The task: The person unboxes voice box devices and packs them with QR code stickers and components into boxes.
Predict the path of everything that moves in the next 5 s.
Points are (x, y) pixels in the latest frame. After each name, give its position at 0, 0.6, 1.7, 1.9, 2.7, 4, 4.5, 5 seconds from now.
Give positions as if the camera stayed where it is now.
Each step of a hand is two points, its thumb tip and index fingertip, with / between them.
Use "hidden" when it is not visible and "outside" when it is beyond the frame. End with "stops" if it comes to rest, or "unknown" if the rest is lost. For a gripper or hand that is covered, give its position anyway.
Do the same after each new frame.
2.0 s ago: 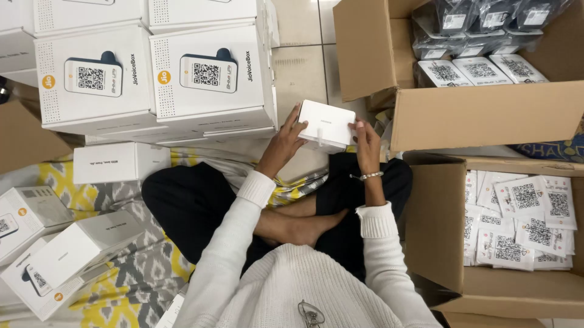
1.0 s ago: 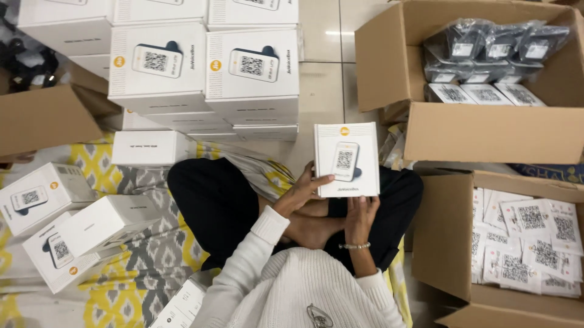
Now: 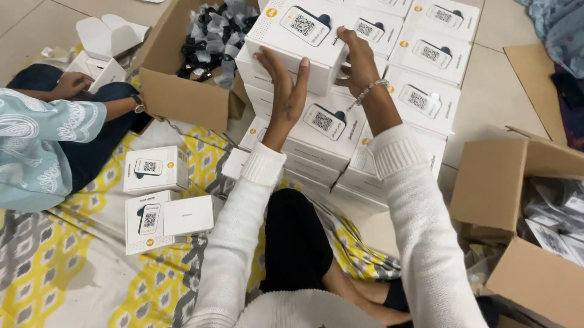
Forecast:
white JioVoiceBox box: (299, 41) (271, 28) hidden hidden hidden hidden hidden hidden
white JioVoiceBox box: (237, 166) (237, 166) (244, 161) (244, 162) (252, 132) (240, 153) stops
white JioVoiceBox box: (189, 215) (189, 215) (189, 215) (189, 215) (189, 215) (210, 214) (224, 203) (225, 157)
left hand: (306, 63)/(265, 49) (264, 53)/(237, 31) (221, 144)/(222, 153) (221, 153)/(227, 164) (228, 136)/(235, 144) (185, 200)/(190, 196) (181, 221)/(199, 201) (205, 184)/(196, 162)
right hand: (341, 32)/(342, 36) (315, 28)/(321, 21) (248, 186)/(255, 151) (255, 188)/(256, 148) (244, 143)/(243, 125) (225, 233)/(228, 191) (250, 190)/(257, 175) (242, 182)/(261, 174)

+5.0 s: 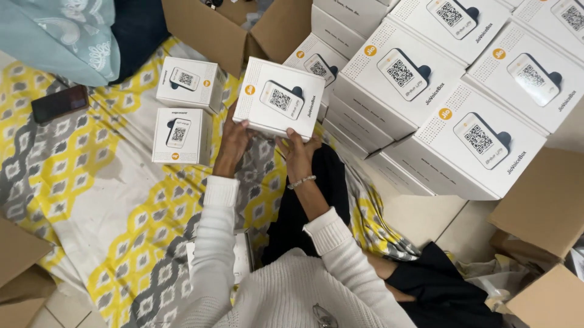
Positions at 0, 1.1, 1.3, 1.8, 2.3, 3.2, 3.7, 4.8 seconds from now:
white JioVoiceBox box: (279, 98) (294, 72) stops
white JioVoiceBox box: (239, 258) (239, 258) (239, 258) (210, 250) (226, 179) (229, 160) (240, 40) (309, 24)
left hand: (250, 122)/(244, 98) (247, 106)/(237, 94) (189, 172)/(182, 169) (169, 233)/(180, 227) (239, 200)/(223, 170) (208, 168)/(189, 146) (193, 49)/(214, 44) (240, 24)/(226, 19)
right hand: (289, 130)/(308, 128) (248, 166)/(251, 154) (231, 210)/(236, 201) (231, 225)/(238, 220) (265, 192)/(254, 192) (254, 187)/(254, 171) (244, 188)/(241, 177) (244, 179)/(241, 175)

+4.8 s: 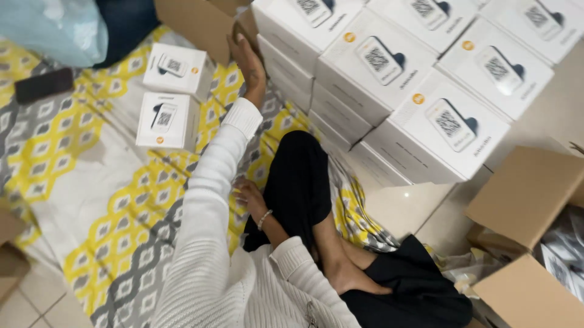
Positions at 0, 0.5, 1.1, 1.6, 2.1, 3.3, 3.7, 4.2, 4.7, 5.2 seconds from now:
white JioVoiceBox box: (167, 121) (175, 124) (236, 172) (350, 206) (467, 270) (449, 243) (452, 240) (441, 243) (425, 238) (428, 237)
left hand: (241, 38)/(227, 33) (198, 133)/(142, 119) (224, 211)/(218, 151) (299, 223)/(301, 190) (440, 238)/(435, 226) (383, 251)/(383, 244) (390, 267)/(405, 262) (396, 265)/(402, 254) (390, 263)/(387, 257) (390, 264)/(390, 257)
right hand: (241, 186)/(238, 182) (243, 199)/(242, 194) (243, 192)/(248, 179) (341, 254)/(347, 237) (434, 304)/(421, 287) (436, 273)/(419, 262) (444, 261)/(430, 252) (477, 221)/(482, 209) (410, 240)/(424, 220) (418, 246)/(421, 238)

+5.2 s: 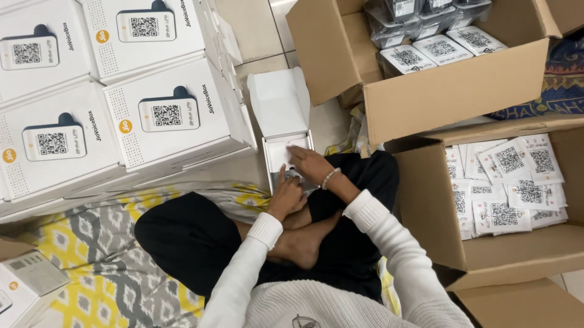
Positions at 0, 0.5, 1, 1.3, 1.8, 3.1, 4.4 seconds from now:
white JioVoiceBox box: (289, 159) (290, 164) (286, 163) (288, 163) (291, 167) (281, 151) (281, 151)
voice box device in plastic bag: (397, 7) (397, 7) outside outside (363, 25) (309, 196) (288, 202)
left hand: (303, 196)/(299, 191) (309, 195)/(297, 189) (309, 192)/(294, 185) (309, 192)/(293, 185) (310, 202)/(297, 195) (297, 184)/(304, 178) (264, 198)/(274, 196)
right hand: (298, 167)/(294, 158) (393, 34)/(409, 21) (386, 22)/outside (369, 28)/outside (372, 61)/(364, 53) (326, 200)/(323, 189) (316, 196)/(303, 193)

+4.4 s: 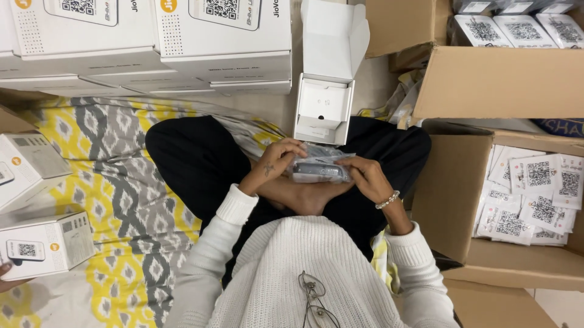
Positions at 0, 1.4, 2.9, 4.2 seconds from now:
voice box device in plastic bag: (319, 166) (326, 111) (329, 101) (335, 111)
left hand: (293, 156)/(303, 156) (312, 96)/(303, 89) (315, 97)/(310, 81) (360, 131)/(369, 125)
right hand: (352, 167)/(340, 160) (343, 95)/(352, 97) (340, 128)/(346, 103) outside

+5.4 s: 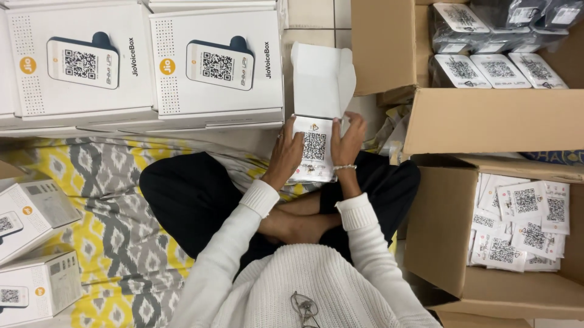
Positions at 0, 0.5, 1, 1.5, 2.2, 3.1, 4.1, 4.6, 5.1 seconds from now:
white JioVoiceBox box: (314, 146) (314, 149) (318, 149) (316, 151) (319, 121) (320, 127) (318, 128) (327, 152) (327, 134)
left hand: (303, 140)/(300, 136) (308, 126)/(291, 103) (298, 155)/(298, 171) (304, 166)/(301, 165) (304, 147)/(300, 134) (307, 151)/(281, 139) (299, 136)/(293, 123) (297, 130)/(303, 142) (305, 106)/(303, 135)
right hand: (336, 120)/(347, 114) (342, 101)/(344, 101) (334, 155)/(336, 158) (328, 158)/(331, 161) (331, 132)/(337, 124) (335, 123)/(338, 121) (322, 129)/(348, 114) (370, 114)/(349, 127) (363, 106)/(367, 128)

